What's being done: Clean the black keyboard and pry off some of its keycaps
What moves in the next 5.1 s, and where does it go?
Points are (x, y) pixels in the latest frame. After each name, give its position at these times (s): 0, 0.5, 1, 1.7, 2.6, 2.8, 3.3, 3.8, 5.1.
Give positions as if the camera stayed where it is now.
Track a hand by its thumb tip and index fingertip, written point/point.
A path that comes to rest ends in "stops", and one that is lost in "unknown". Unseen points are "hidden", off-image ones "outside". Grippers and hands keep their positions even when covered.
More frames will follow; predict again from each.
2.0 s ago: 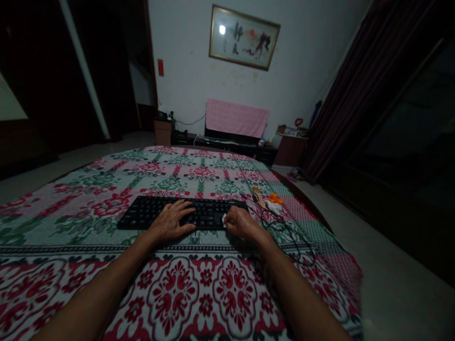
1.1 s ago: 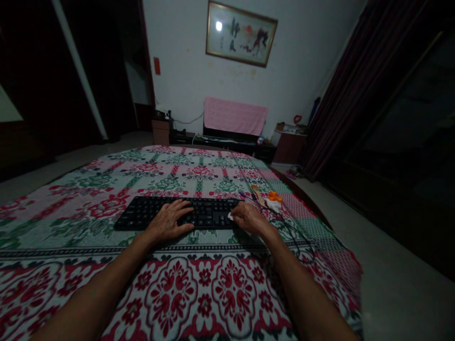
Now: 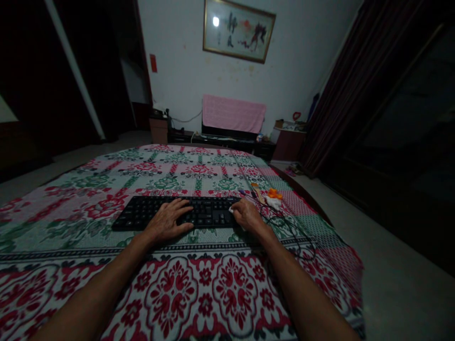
white cleaning wipe: (231, 209) (230, 200) (230, 206) hidden (230, 198) (237, 200) (233, 204) hidden (231, 221)
right hand: (236, 210)/(231, 209) (232, 199)/(230, 201) (233, 207)/(231, 210) (231, 198)/(231, 202) (233, 197)/(232, 200) (240, 198)/(239, 202) (236, 202)/(236, 207) (238, 212)/(236, 215) (237, 220)/(233, 218)

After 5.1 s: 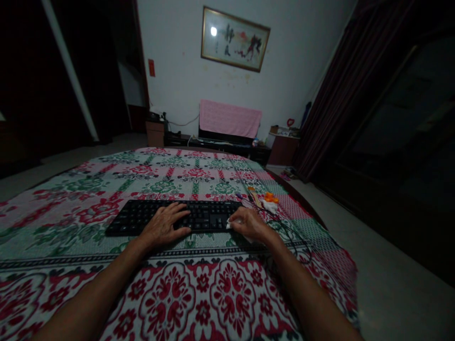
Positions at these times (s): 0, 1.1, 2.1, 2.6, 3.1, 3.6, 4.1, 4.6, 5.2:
white cleaning wipe: (229, 224) (235, 217) (234, 218) (237, 211) (238, 211) (231, 203) (226, 204) (229, 202) (238, 205)
left hand: (188, 230)/(189, 213) (188, 229)/(189, 213) (217, 232)/(220, 215) unknown
right hand: (235, 224)/(230, 222) (240, 217)/(236, 216) (238, 217)/(235, 215) (242, 211)/(238, 210) (241, 210)/(238, 211) (232, 202)/(232, 206) (229, 201)/(228, 205) (232, 200)/(231, 202) (242, 204)/(240, 206)

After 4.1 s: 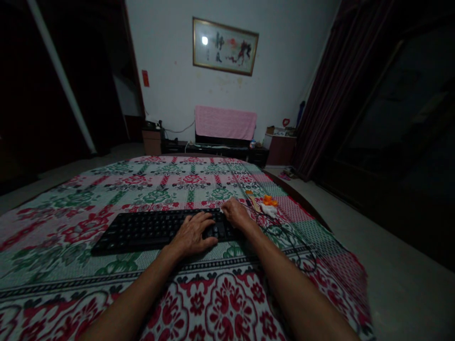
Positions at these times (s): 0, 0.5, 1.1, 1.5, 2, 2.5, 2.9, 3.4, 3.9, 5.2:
white cleaning wipe: (223, 210) (226, 209) (235, 211) (237, 218) (235, 217) (239, 223) (241, 229) (249, 223) (244, 221) (245, 227)
right hand: (225, 208)/(225, 212) (228, 206)/(228, 209) (239, 209)/(237, 212) (244, 220)/(241, 224) (240, 216)/(236, 218) (244, 226)/(240, 225) (247, 233)/(243, 233) (243, 210)/(239, 210) (244, 216)/(240, 216) (245, 223)/(244, 223)

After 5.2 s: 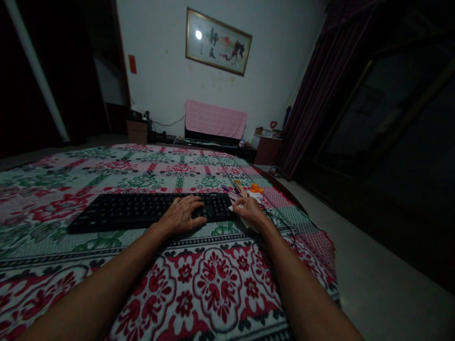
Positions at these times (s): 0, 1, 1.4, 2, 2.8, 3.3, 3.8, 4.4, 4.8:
white cleaning wipe: (233, 210) (234, 213) (232, 214) (224, 216) (219, 217) (222, 220) (219, 213) (210, 207) (211, 202)
right hand: (233, 206)/(232, 207) (237, 212)/(234, 213) (234, 214)/(231, 213) (228, 215)/(224, 215) (224, 218)/(220, 217) (225, 219)/(222, 218) (224, 212)/(221, 212) (215, 204)/(212, 205) (215, 200)/(213, 201)

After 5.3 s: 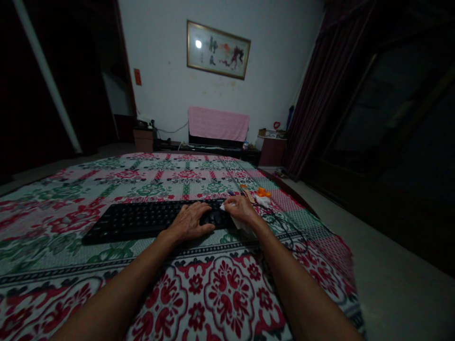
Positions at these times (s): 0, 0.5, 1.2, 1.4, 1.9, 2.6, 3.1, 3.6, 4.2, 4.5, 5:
white cleaning wipe: (225, 208) (217, 213) (216, 206) (221, 204) (246, 183) (250, 186) stops
orange cleaning putty: (263, 192) (263, 192) (263, 192) (263, 192) (263, 192) (263, 192) (262, 190) (264, 184) (210, 203) (208, 204) (203, 197)
left hand: (212, 225)/(211, 210) (209, 209)/(207, 211) (213, 211)/(214, 210) (211, 214)/(211, 209) (208, 215)/(207, 213) (207, 215)/(206, 211) (207, 215)/(206, 210) (207, 215)/(206, 210) (207, 203)/(211, 200) (205, 205)/(208, 206) (203, 219)/(191, 203)
right hand: (227, 206)/(222, 206) (214, 217)/(209, 208) (213, 199)/(211, 208) (221, 202)/(222, 196) (249, 183)/(248, 179) (276, 183)/(271, 183) (264, 193)/(261, 194) (268, 182)/(268, 180) (213, 198)/(209, 198) (210, 205)/(204, 200) (208, 199)/(202, 200)

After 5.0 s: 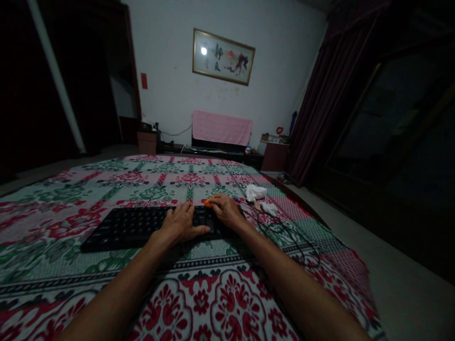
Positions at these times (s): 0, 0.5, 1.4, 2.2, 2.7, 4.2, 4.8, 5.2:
orange cleaning putty: (209, 203) (221, 206) (222, 207) (228, 204) (231, 203) (244, 210) (246, 216) (240, 209)
right hand: (213, 205)/(207, 206) (225, 206)/(223, 213) (226, 208)/(220, 208) (234, 204)/(226, 202) (238, 206)/(229, 204) (249, 212)/(243, 211) (248, 216)/(244, 221) (242, 214)/(234, 210)

